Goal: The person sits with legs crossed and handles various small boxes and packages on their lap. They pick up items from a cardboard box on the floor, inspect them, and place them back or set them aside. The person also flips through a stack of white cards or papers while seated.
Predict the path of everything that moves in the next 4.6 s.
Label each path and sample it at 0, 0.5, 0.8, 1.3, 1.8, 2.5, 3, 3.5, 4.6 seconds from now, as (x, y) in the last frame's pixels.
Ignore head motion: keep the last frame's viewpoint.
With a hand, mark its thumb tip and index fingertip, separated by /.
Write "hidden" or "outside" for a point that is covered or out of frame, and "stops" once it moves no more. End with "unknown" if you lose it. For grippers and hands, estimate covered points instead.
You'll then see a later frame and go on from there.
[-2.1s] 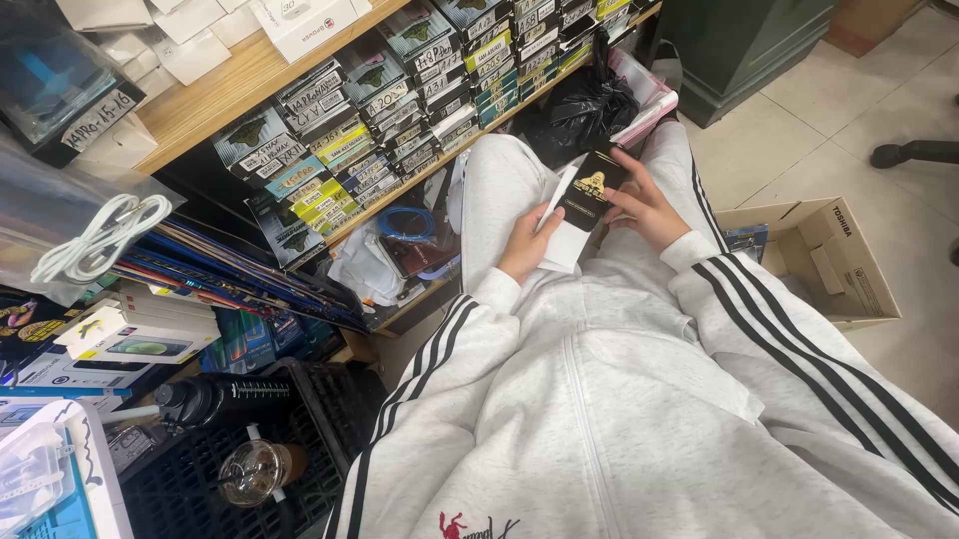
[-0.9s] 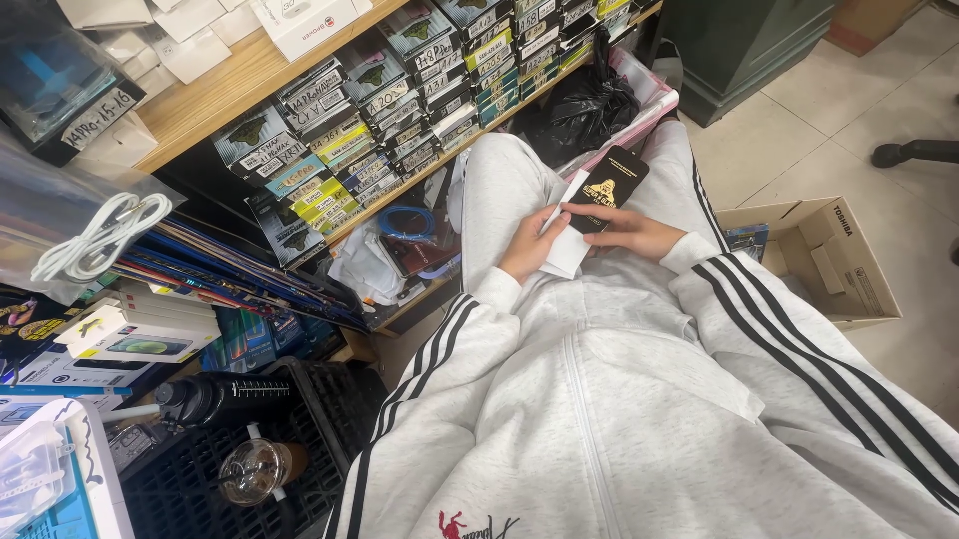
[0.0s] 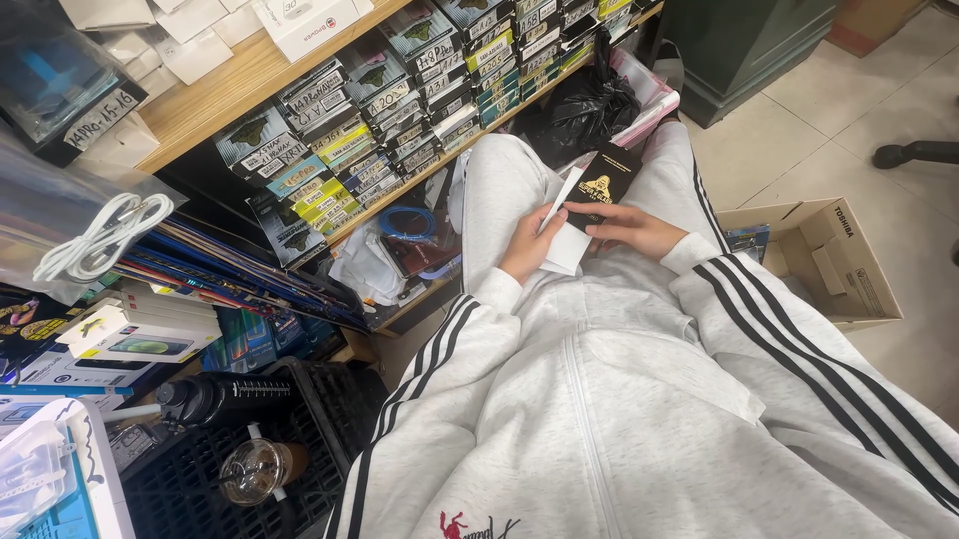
black screen protector with gold logo: (599, 186) (592, 190) (589, 179) (593, 184) (584, 173) (597, 187) (595, 183) (603, 187) (611, 186)
left hand: (569, 211)/(577, 206) (570, 206)/(573, 203) (561, 203)/(567, 198) (569, 204)/(571, 200) (558, 200)/(561, 194) (573, 210)/(576, 204) stops
right hand: (582, 231)/(563, 206) (598, 202)/(605, 153) (582, 233)/(561, 220) (611, 188)/(621, 146) (586, 232)/(566, 221) (604, 192)/(623, 140) (588, 218)/(573, 191) (598, 191)/(604, 189) (611, 185)/(607, 193)

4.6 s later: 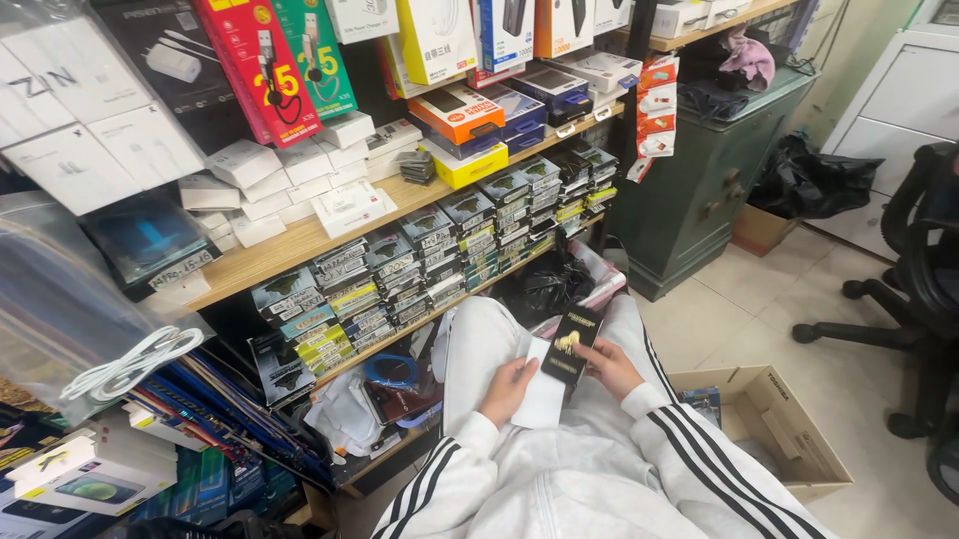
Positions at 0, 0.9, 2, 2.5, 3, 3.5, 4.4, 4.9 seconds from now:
white paper sleeve: (541, 386) (546, 389) (542, 384) (542, 385) (654, 345) (762, 442) hidden hidden
right hand: (571, 342)/(568, 349) (572, 349)/(569, 349) (570, 350)/(565, 330) (560, 366)/(554, 346) (695, 336)/(696, 326) (796, 456)/(797, 447) (685, 479)/(686, 473) (676, 390)/(678, 380)

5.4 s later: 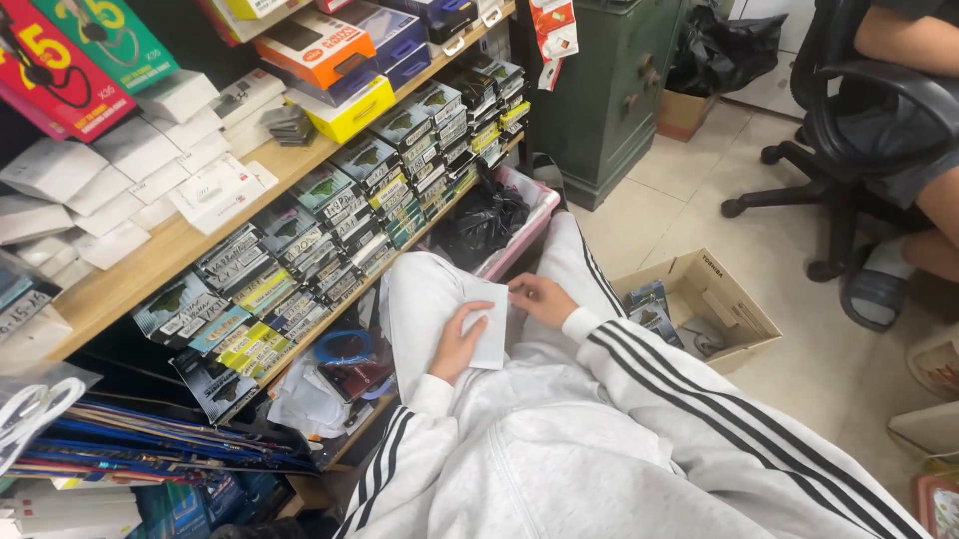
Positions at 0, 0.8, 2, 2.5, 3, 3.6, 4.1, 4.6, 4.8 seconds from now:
black screen protector with gold logo: hidden hidden (543, 257) (514, 286) (502, 288) (510, 294) (503, 286) stops
right hand: (510, 296)/(505, 289) (511, 290)/(511, 294) (564, 247)/(566, 258) (522, 269)/(524, 276) (497, 296)/(484, 278) (514, 278)/(517, 243) (495, 310)/(481, 292) (494, 328)/(478, 302) (493, 330)/(476, 312)

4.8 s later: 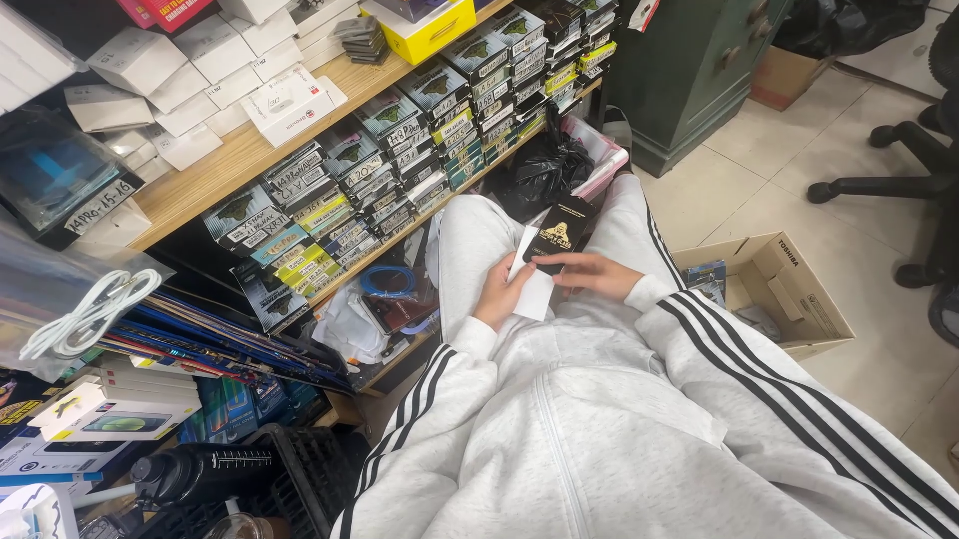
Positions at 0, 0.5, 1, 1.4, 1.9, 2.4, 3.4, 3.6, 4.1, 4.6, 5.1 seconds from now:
right hand: (548, 281)/(531, 261) (559, 249)/(553, 216) (558, 254)/(546, 233) (559, 256)/(553, 225) (555, 267)/(539, 257) (560, 258)/(550, 231) (567, 244)/(573, 203) (549, 280)/(531, 252) (571, 240)/(582, 198) (545, 287)/(526, 258) (566, 247)/(573, 202)

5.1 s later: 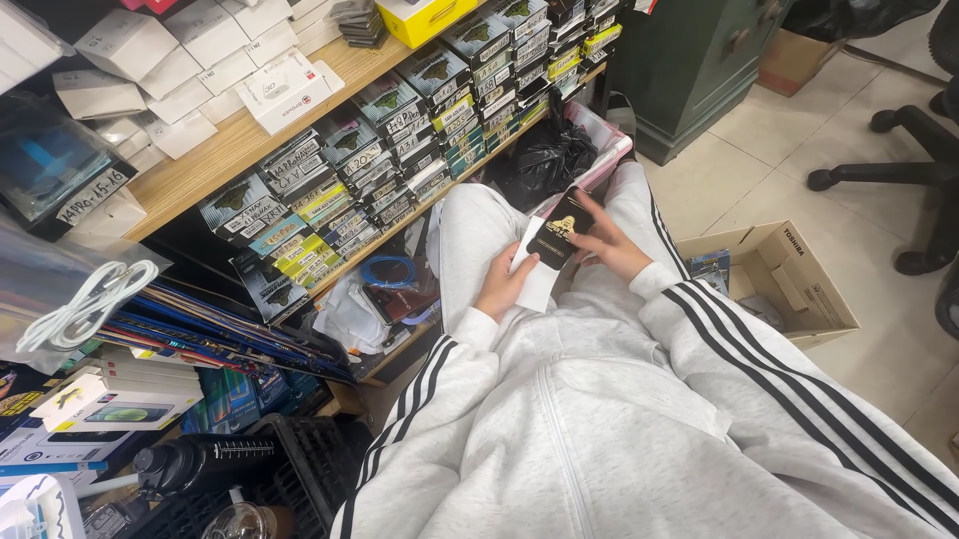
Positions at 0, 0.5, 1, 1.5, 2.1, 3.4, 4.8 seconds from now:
right hand: (569, 237)/(577, 191) (554, 264)/(539, 249) (571, 235)/(576, 193) (557, 269)/(539, 259) (568, 243)/(569, 196) (553, 275)/(538, 234) (567, 236)/(583, 184)

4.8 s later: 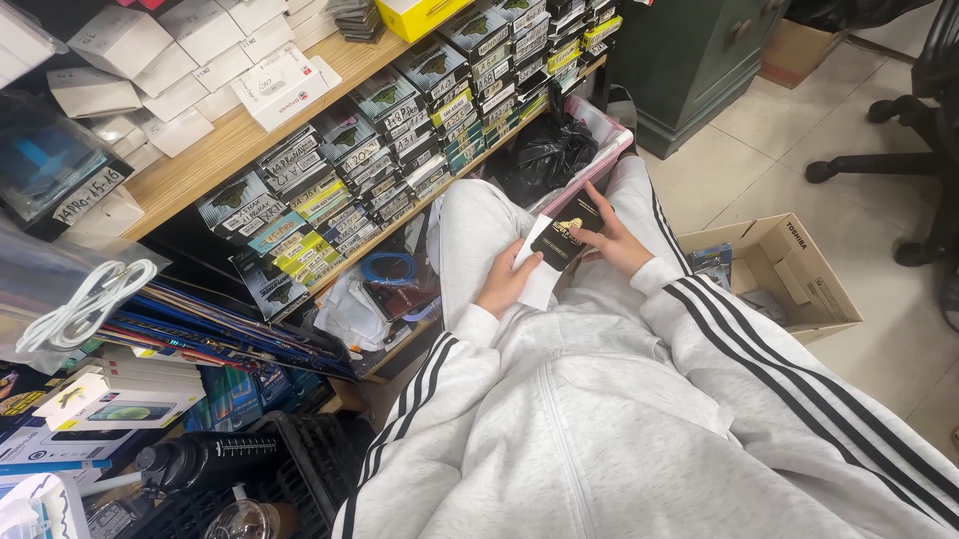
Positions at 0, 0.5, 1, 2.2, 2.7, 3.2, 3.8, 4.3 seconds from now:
black screen protector with gold logo: (568, 231) (571, 227) (563, 223) (558, 219) (556, 222) (553, 214) (555, 221) (552, 212)
right hand: (568, 231)/(584, 179) (551, 261)/(534, 231) (546, 269)/(528, 234) (559, 259)/(541, 244) (570, 236)/(572, 196) (556, 262)/(538, 254) (570, 235)/(571, 195) (556, 256)/(539, 245)

